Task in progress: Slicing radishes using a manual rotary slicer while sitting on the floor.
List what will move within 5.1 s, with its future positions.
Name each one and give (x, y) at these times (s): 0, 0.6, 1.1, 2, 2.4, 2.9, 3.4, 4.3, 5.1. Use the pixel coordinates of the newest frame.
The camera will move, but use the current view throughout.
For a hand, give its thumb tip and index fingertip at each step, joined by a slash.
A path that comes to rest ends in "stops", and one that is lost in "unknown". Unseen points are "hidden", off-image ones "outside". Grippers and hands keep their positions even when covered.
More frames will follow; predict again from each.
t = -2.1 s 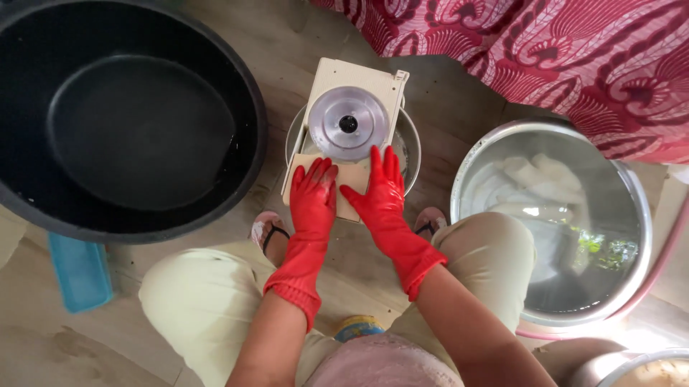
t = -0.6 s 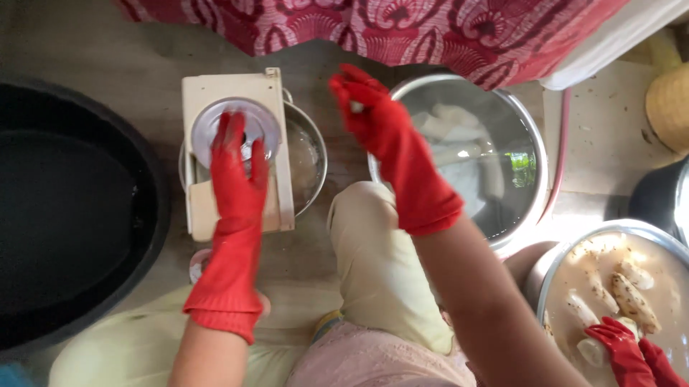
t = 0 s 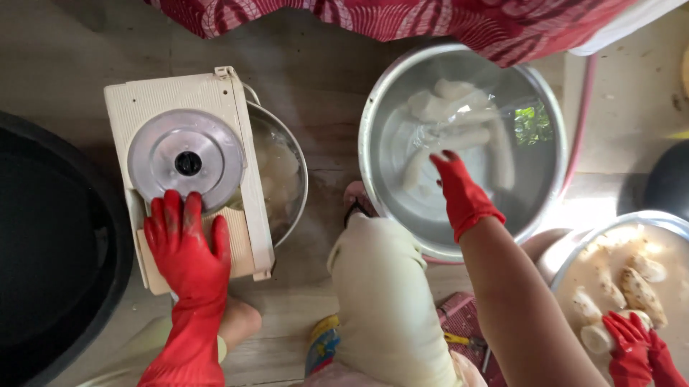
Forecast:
long curved peeled white radish: (440, 145) (404, 143) (387, 156) (167, 163) (151, 222) (70, 275) (121, 238) (198, 137) (176, 185)
left hand: (217, 223)/(193, 198) (212, 224)/(188, 200) (206, 237)/(181, 218) (182, 214)/(158, 201) (164, 298)/(145, 265) outside (234, 278)/(178, 256) (250, 172)/(218, 167) (241, 195)/(213, 197)
right hand: (429, 153)/(440, 148) (374, 163)/(388, 159) (363, 173)/(369, 177) (214, 255)/(219, 232) (185, 281)/(201, 188) (239, 308)/(195, 254) (242, 300)/(233, 251) (272, 187)/(296, 167) (253, 211)/(284, 179)

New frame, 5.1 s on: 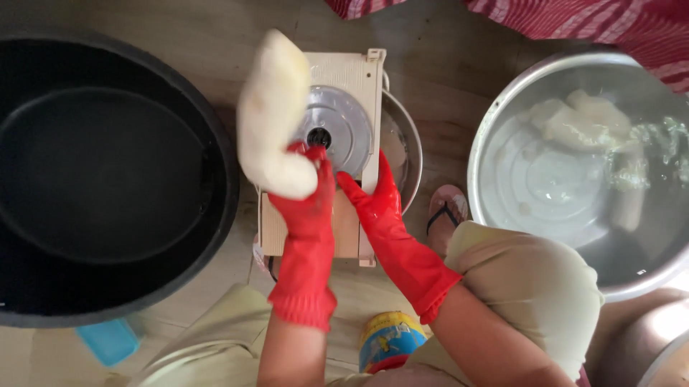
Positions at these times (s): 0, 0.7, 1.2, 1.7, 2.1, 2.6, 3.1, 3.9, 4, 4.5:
long curved peeled white radish: (269, 124) (288, 195) (286, 195) (236, 116) (283, 196) (271, 178) (262, 148) (273, 188) (264, 156) (262, 137)
left hand: (328, 154)/(300, 147) (335, 206)/(315, 198) (342, 204)/(311, 195) (336, 148)/(272, 124) (332, 205)/(309, 200) (326, 187)/(290, 180) (321, 169)/(294, 160) (328, 196)/(302, 190) (326, 177)/(291, 168) (320, 157)/(287, 149)

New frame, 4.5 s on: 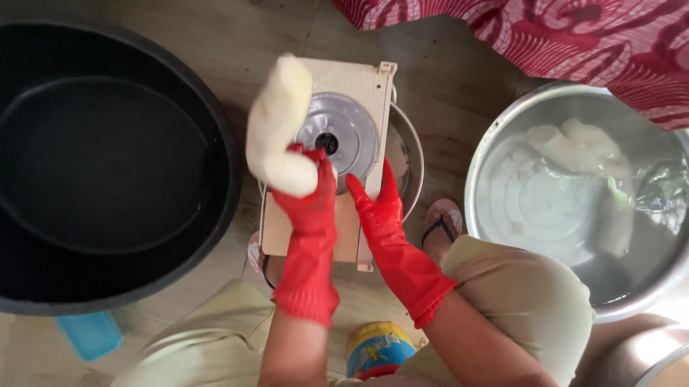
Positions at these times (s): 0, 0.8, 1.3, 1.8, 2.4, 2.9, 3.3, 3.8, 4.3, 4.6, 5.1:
long curved peeled white radish: (273, 130) (279, 176) (275, 171) (275, 149) (266, 100) (263, 106) (269, 108) (264, 98) (274, 120) (256, 116) (254, 108)
left hand: (328, 154)/(297, 144) (328, 191)/(308, 184) (329, 185)/(289, 176) (330, 173)/(302, 162) (324, 141)/(291, 125) (317, 134)/(293, 129) (323, 143)/(296, 132) (322, 141)/(287, 128) (330, 147)/(273, 143) (324, 138)/(275, 131) (332, 125)/(263, 126)

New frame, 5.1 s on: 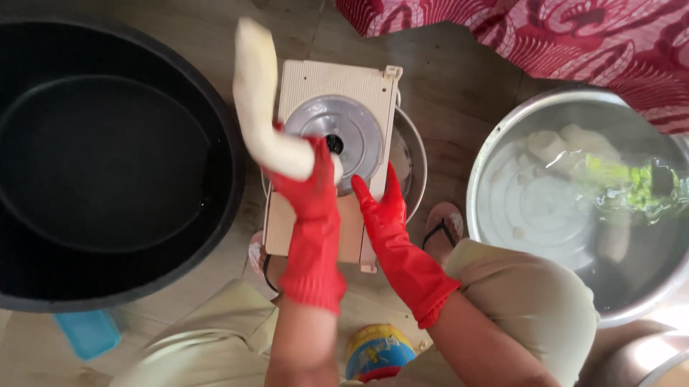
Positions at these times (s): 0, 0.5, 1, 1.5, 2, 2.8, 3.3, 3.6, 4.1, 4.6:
long curved peeled white radish: (258, 111) (254, 106) (252, 106) (252, 105) (270, 112) (271, 115) (259, 107) (258, 172) (260, 165) (267, 153)
left hand: (335, 128)/(267, 129) (320, 140)/(272, 126) (325, 127)/(258, 127) (318, 124)/(257, 126) (343, 138)/(278, 134) (338, 141)/(277, 135) (326, 143)/(275, 129) (332, 185)/(262, 180) (325, 165)/(267, 140) (330, 181)/(273, 164)

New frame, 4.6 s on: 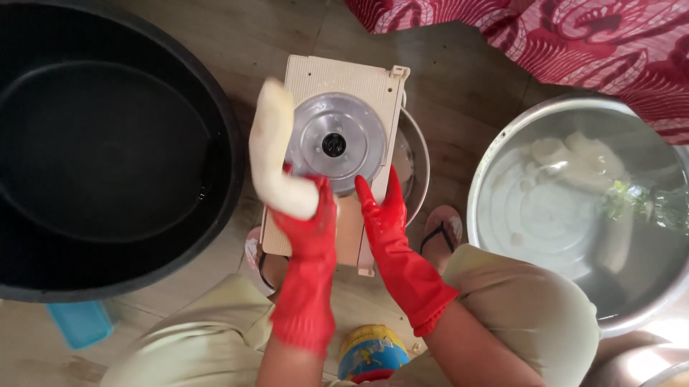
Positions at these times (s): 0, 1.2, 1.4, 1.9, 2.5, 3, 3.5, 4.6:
long curved peeled white radish: (269, 158) (276, 120) (270, 166) (255, 134) (265, 242) (286, 254) (284, 279) (277, 270)
left hand: (331, 188)/(275, 169) (337, 148)/(274, 142) (325, 190)/(286, 175) (327, 158)/(285, 150) (346, 238)/(323, 218) (361, 223)/(334, 219) (355, 232)/(332, 231) (336, 215)/(323, 204)
right hand: (354, 174)/(391, 165) (353, 177)/(389, 168) (352, 176)/(389, 166) (338, 198)/(367, 163) (354, 210)/(341, 194) (362, 196)/(372, 182) (360, 199)/(356, 187) (356, 203)/(351, 187)

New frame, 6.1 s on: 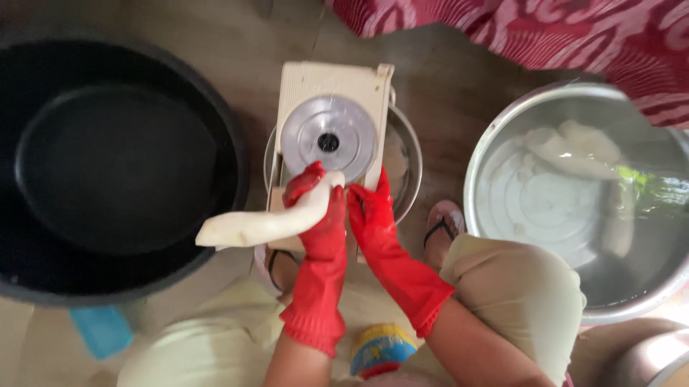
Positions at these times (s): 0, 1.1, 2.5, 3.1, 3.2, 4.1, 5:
long curved peeled white radish: (274, 224) (271, 198) (273, 181) (271, 222) (269, 255) (270, 241) (273, 216)
left hand: (351, 185)/(320, 183) (332, 167)/(329, 186) (347, 155)/(317, 151) (332, 186)/(330, 205) (343, 211)/(314, 210) (340, 204)/(320, 194) (336, 186)/(333, 198)

